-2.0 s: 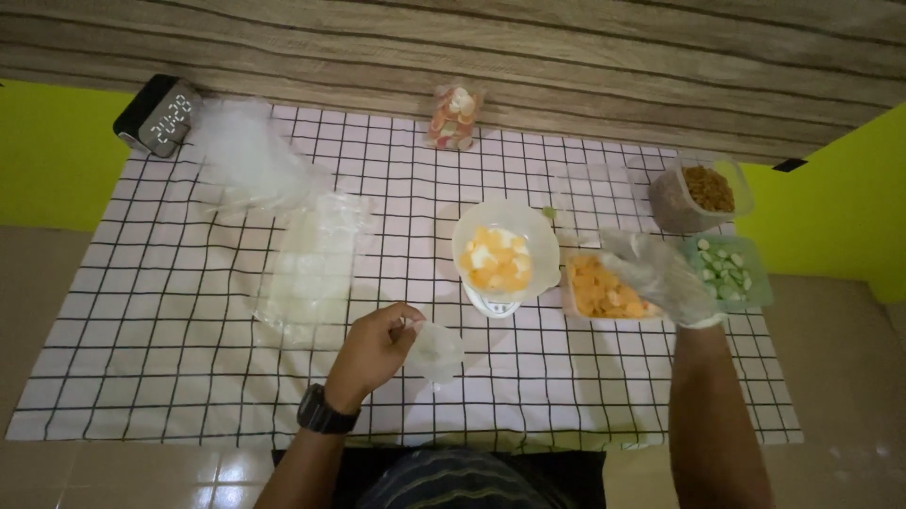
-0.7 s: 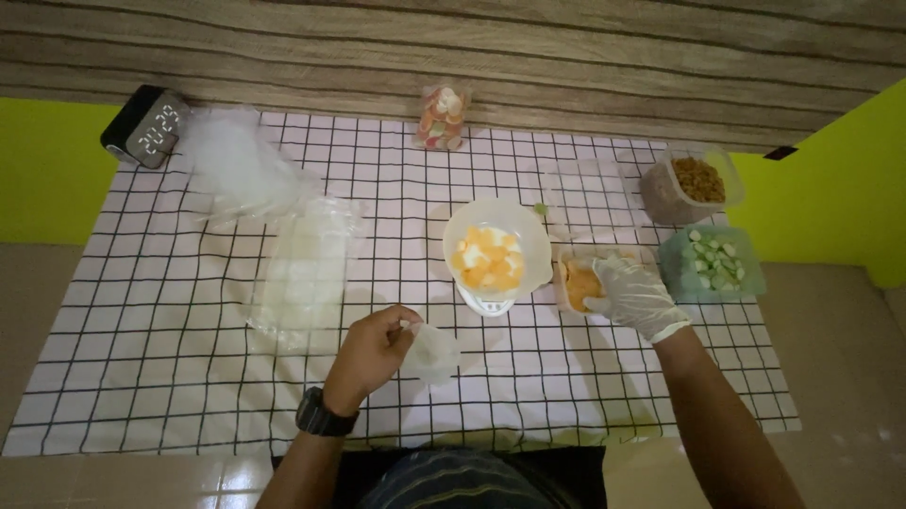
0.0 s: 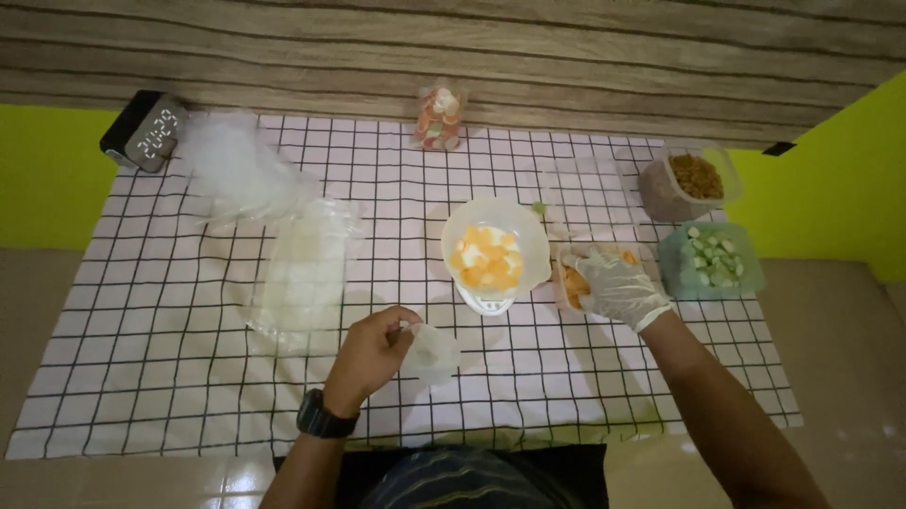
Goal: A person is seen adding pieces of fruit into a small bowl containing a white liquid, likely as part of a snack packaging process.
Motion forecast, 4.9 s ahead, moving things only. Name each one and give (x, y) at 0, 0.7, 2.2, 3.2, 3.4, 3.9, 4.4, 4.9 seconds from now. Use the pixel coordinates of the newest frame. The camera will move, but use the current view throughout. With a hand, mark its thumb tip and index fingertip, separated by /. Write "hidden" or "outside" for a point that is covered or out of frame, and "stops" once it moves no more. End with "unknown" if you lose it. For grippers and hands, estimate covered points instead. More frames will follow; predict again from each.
handful of orange slices: hidden hidden (616, 265) (627, 260) (627, 258) (632, 255) (601, 249) (499, 239)
right hand: (574, 300)/(565, 256) (579, 293)/(573, 261) (599, 267)/(605, 254) (604, 261)/(614, 247) (605, 262)/(614, 249) (604, 261)/(611, 248) (576, 261)/(581, 246) (487, 250)/(496, 235)

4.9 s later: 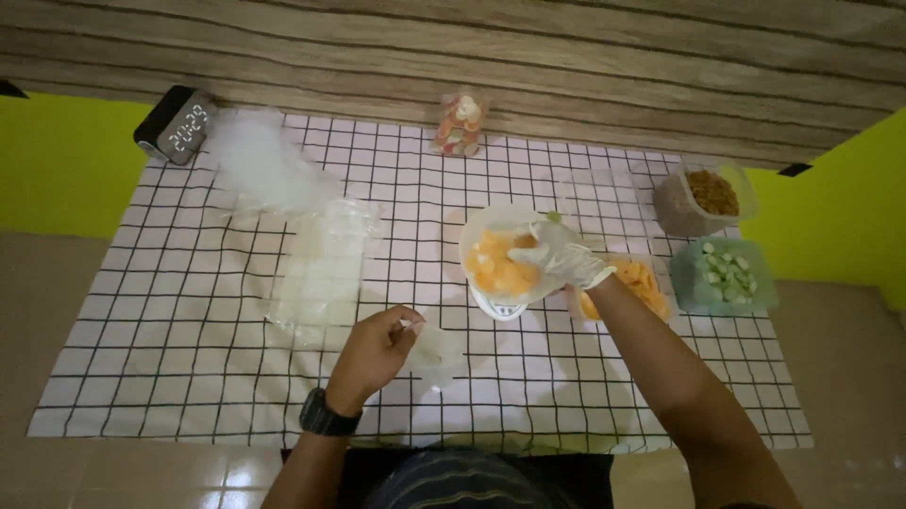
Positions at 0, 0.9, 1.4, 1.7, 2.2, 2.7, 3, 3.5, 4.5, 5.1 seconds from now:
small clear plastic bag: (436, 352) (442, 331) (453, 329) (459, 329) (457, 319) (458, 312) (443, 312) (459, 321) (465, 321) (462, 313)
handful of orange slices: (515, 243) (500, 255) hidden hidden hidden hidden hidden hidden hidden hidden
left hand: (413, 329)/(421, 322) (415, 313)/(423, 303) (429, 301)/(436, 289) (439, 304)/(448, 290) (433, 310)/(444, 283) (436, 309)/(450, 287) (421, 299)/(428, 289) (436, 303)/(441, 293) (448, 300)/(451, 290) (438, 292)/(445, 282)
right hand: (503, 254)/(512, 240) (486, 308)/(478, 267) (472, 341)/(465, 314) (467, 315)/(472, 307) (458, 302)/(470, 293) (473, 304)/(480, 281) (493, 321)/(495, 288) (487, 289)/(481, 250) (479, 267)/(481, 247) (491, 271)/(501, 262)

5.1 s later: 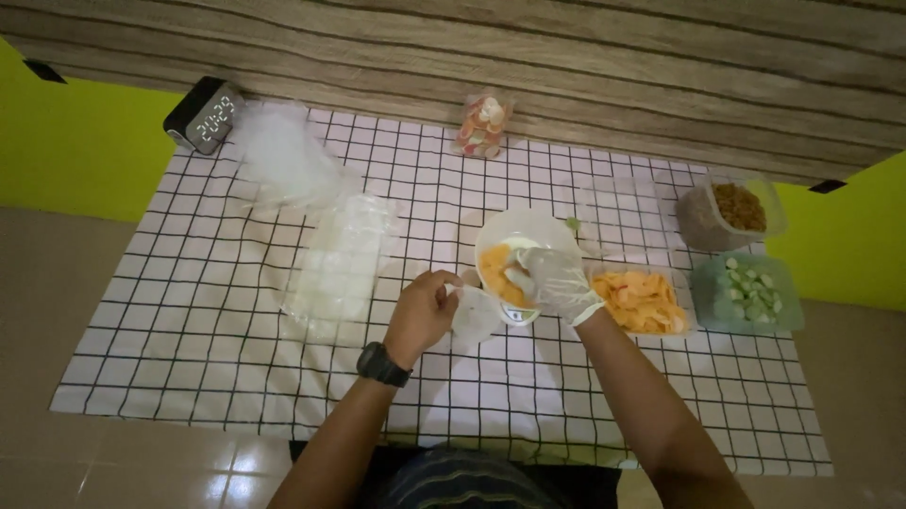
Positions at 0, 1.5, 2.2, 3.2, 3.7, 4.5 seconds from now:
right hand: (507, 274)/(518, 265) (503, 258)/(503, 237) (522, 277)/(533, 248) (494, 303)/(496, 288) (491, 276)/(497, 256) (517, 252)/(528, 248)

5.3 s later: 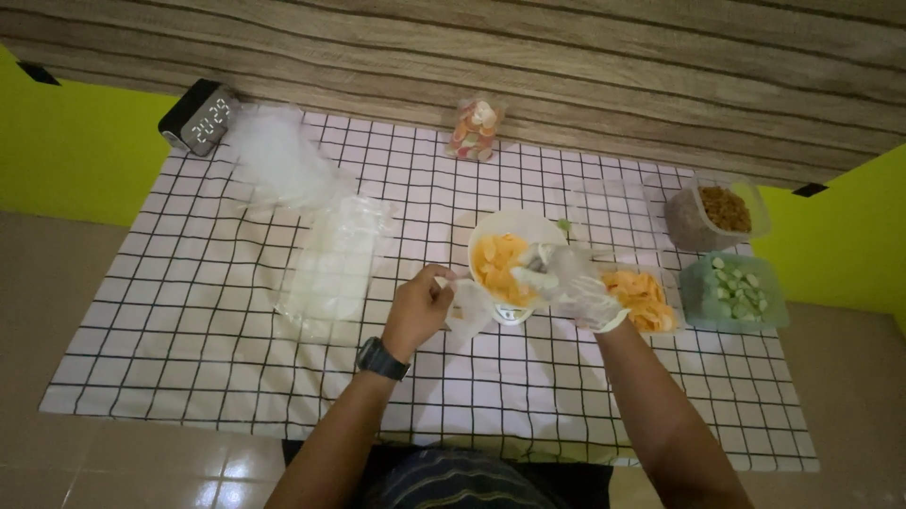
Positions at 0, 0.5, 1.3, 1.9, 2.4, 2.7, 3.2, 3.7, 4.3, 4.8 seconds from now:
right hand: (509, 273)/(517, 263) (499, 265)/(498, 249) (517, 263)/(531, 250) (530, 245)/(537, 241) (511, 267)/(516, 245) (482, 280)/(484, 262) (519, 236)/(520, 233) (526, 288)/(524, 281) (506, 311)/(502, 303) (482, 344)/(485, 313)

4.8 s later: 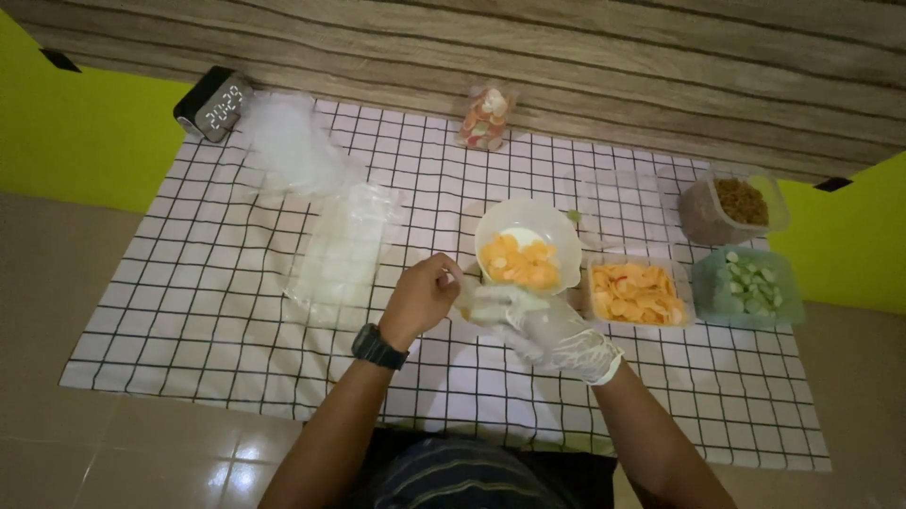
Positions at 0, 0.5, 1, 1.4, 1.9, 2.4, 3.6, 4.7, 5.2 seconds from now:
right hand: (488, 335)/(492, 306) (513, 280)/(515, 248) (517, 256)/(531, 246) (543, 243)/(551, 242) (538, 256)/(541, 246) (505, 271)/(516, 267) (539, 263)/(549, 260) (501, 277)/(500, 236) (511, 272)/(515, 258)

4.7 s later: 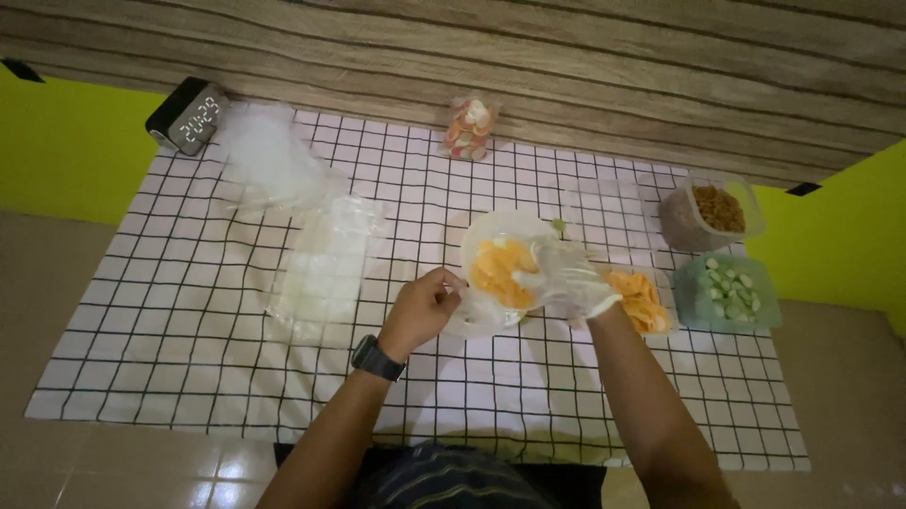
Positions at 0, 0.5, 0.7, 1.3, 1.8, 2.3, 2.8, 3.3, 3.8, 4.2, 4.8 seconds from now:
right hand: (489, 288)/(487, 247) (499, 281)/(502, 266) (509, 258)/(516, 257) (480, 290)/(475, 275) (488, 284)/(498, 261) (500, 281)/(514, 264) (510, 261)/(524, 264) (520, 258)/(527, 250) (480, 305)/(478, 286) (498, 287)/(505, 250) (503, 263)/(507, 254)

